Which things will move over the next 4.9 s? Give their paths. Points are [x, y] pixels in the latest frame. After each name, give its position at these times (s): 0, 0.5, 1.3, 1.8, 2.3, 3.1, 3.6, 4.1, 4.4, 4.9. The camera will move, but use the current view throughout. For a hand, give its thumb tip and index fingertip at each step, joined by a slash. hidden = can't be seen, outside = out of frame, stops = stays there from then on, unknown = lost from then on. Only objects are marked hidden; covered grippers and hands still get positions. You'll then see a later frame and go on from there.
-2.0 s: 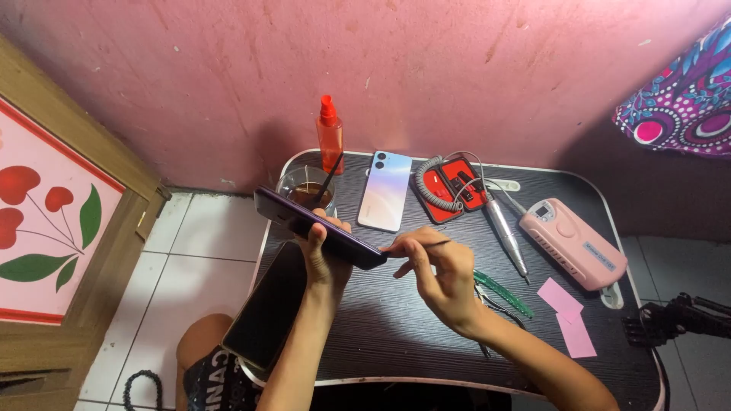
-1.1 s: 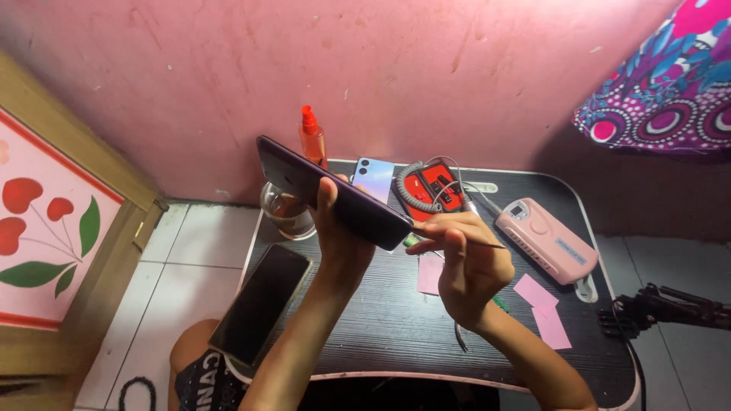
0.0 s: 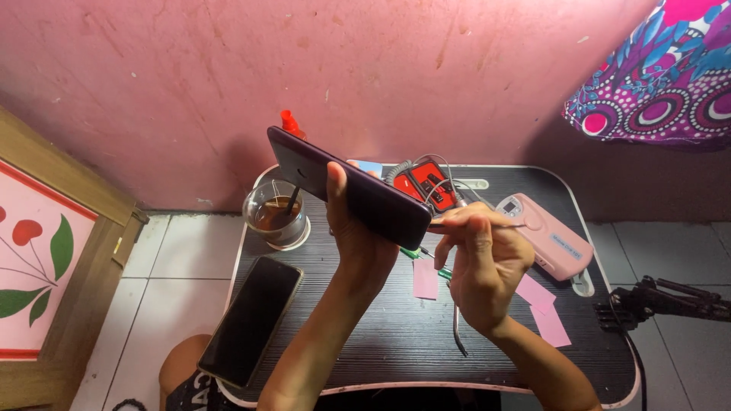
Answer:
purple smartphone: [351, 188] [335, 187] [333, 186] [332, 184] [330, 184] [325, 185] [328, 186] [322, 185] stops
thin metal pry tool: [477, 225] [460, 237] [457, 221] [453, 225] [449, 240] [443, 251] [438, 249] [439, 249] [438, 256] [436, 246]
left hand: [329, 163]/[355, 164] [313, 161]/[339, 159] [313, 156]/[336, 155] [310, 155]/[334, 154] [304, 153]/[328, 154] [298, 150]/[322, 155] [301, 151]/[325, 150] [283, 144]/[313, 146] [279, 145]/[311, 155] [283, 142]/[313, 146]
right hand: [482, 220]/[448, 226] [462, 238]/[433, 228] [455, 214]/[428, 219] [452, 219]/[424, 223] [445, 235]/[419, 224] [431, 245]/[413, 238] [432, 238]/[408, 236] [439, 243]/[411, 241] [438, 253]/[410, 246] [435, 243]/[408, 244]

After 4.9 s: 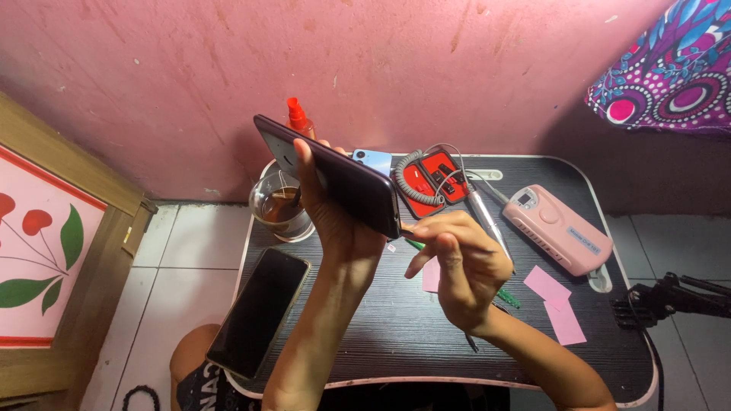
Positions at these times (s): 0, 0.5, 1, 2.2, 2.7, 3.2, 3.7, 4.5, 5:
purple smartphone: [329, 177] [330, 178] [322, 176] [325, 179] [326, 175] [328, 173] [370, 174] [396, 157] [407, 161]
thin metal pry tool: [449, 241] [452, 256] [450, 248] [459, 251] [452, 230] [492, 235] [506, 215] [473, 189] [491, 209]
left hand: [288, 130]/[319, 135] [286, 129]/[318, 134] [283, 139]/[317, 136] [298, 159]/[327, 157] [303, 148]/[314, 129] [303, 148]/[291, 116] [424, 177]/[375, 155] [352, 144]/[431, 135] [403, 135]/[409, 105]
right hand: [448, 238]/[419, 238] [450, 253]/[421, 243] [448, 242]/[421, 234] [457, 247]/[430, 236] [448, 222]/[419, 226] [507, 231]/[459, 237] [444, 235]/[457, 193] [443, 177]/[433, 178] [433, 222]/[446, 180]

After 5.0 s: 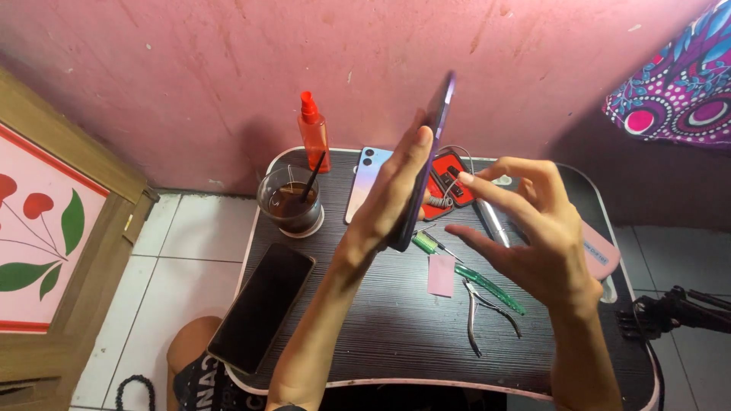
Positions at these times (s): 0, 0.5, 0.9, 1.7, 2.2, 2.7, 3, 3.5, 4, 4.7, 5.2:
purple smartphone: [425, 160] [483, 213] [510, 206] [468, 240] [477, 249] [480, 252] [477, 252] [446, 206] [444, 203] [434, 198] [425, 194]
thin metal pry tool: [509, 213] [530, 237] [546, 231] [582, 218] hidden hidden hidden hidden hidden [486, 195] [499, 194]
left hand: [425, 133]/[428, 103] [467, 191]/[482, 175] [511, 276]/[504, 158] [489, 239]/[501, 229] [500, 244]/[510, 236] [502, 243]/[512, 242] [499, 243]/[508, 238] [473, 210]/[477, 204] [469, 211]/[470, 207] [459, 211]/[459, 202] [457, 209]/[452, 200]
right hand: [449, 223]/[466, 181] [491, 230]/[489, 221] [520, 203]/[547, 201] [563, 226]/[535, 171] [660, 306]/[592, 271] [591, 299]/[547, 266] [587, 291]/[544, 263] [506, 219]/[490, 211] [489, 190]/[477, 200] [484, 183]/[473, 197] [481, 188]/[466, 195]

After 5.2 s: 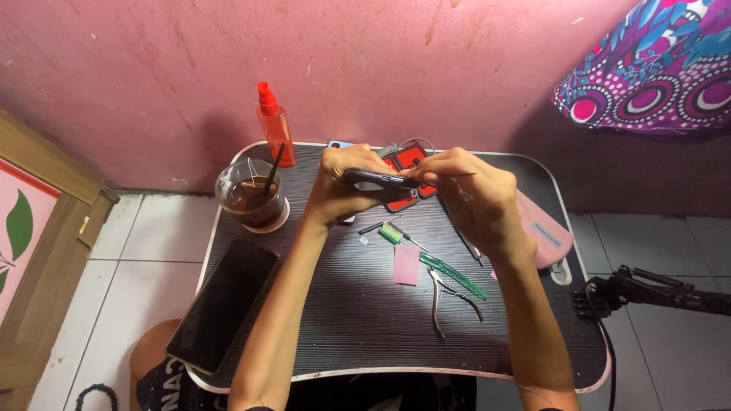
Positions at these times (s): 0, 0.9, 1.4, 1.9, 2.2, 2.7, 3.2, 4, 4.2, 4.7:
purple smartphone: [380, 180] [378, 222] [368, 229] [371, 233] stops
thin metal pry tool: [445, 176] [437, 207] [434, 221] [440, 235] [444, 244] [443, 243] [443, 242] [443, 245] stops
left hand: [413, 195]/[406, 186] [403, 236]/[398, 223] [391, 240]/[388, 229] [396, 247]/[394, 236] [395, 248]/[394, 240] [398, 251]/[395, 238] [401, 255]/[396, 237] [399, 257]/[394, 237] [398, 254]/[395, 236] [402, 252]/[394, 236]
right hand: [428, 170]/[415, 179] [425, 220]/[416, 226] [432, 215]/[414, 225] [433, 230]/[418, 238] [444, 244]/[425, 246] [448, 238]/[426, 242] [448, 238]/[426, 242] [451, 241]/[428, 244] [442, 246]/[423, 245] [440, 244]/[422, 242]

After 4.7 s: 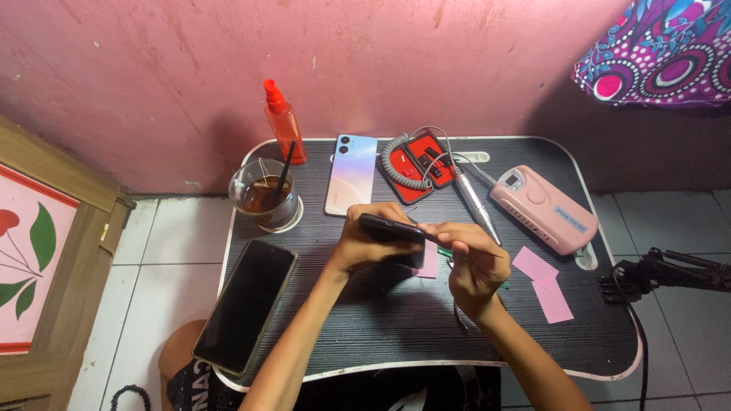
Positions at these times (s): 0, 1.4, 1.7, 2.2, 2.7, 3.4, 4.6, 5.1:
thin metal pry tool: [463, 245] [450, 255] [449, 234] [449, 238] [445, 241] [441, 235] [438, 258] [439, 256]
left hand: [420, 250]/[411, 234] [406, 244]/[386, 230] [410, 242]/[388, 231] [415, 235]/[392, 227] [405, 237]/[383, 228] [403, 233]/[381, 225] [397, 242]/[378, 228] [388, 247]/[375, 227]
right hand: [460, 242]/[441, 239] [439, 250]/[423, 247] [445, 227]/[427, 236] [443, 231]/[429, 236] [436, 236]/[423, 240] [435, 231]/[418, 236] [418, 255]/[410, 252] [427, 250]/[413, 252]

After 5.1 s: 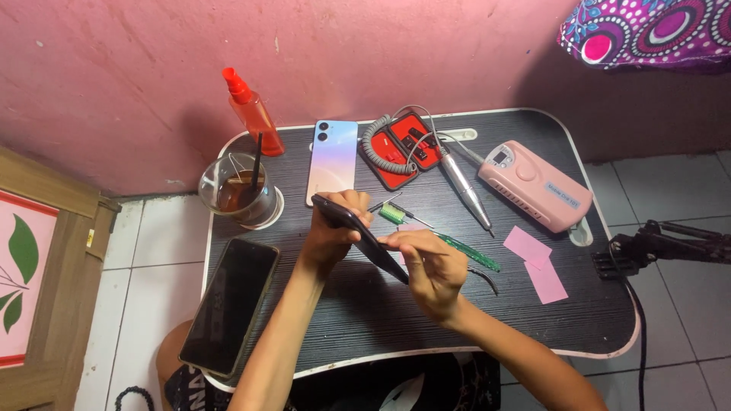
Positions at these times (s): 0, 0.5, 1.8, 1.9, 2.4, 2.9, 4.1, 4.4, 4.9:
purple smartphone: [362, 237] [353, 234] [345, 239] [345, 238] [345, 239] [347, 242] [338, 232] [340, 225] [344, 226]
thin metal pry tool: [418, 249] [414, 254] hidden hidden hidden [407, 265] hidden hidden [411, 241]
left hand: [367, 241]/[353, 221] [357, 237]/[344, 215] [356, 258]/[339, 230] [354, 259]/[338, 231] [357, 258]/[340, 232] [350, 257]/[334, 229] [335, 237]/[319, 216] [351, 231]/[327, 212] [354, 213]/[326, 202]
right hand: [404, 244]/[391, 246] [396, 249]/[385, 248] [382, 265]/[373, 261] [382, 269]/[372, 263] [383, 263]/[373, 259] [386, 259]/[374, 259] [383, 255]/[372, 252] [387, 246]/[375, 246] [390, 232]/[378, 235]

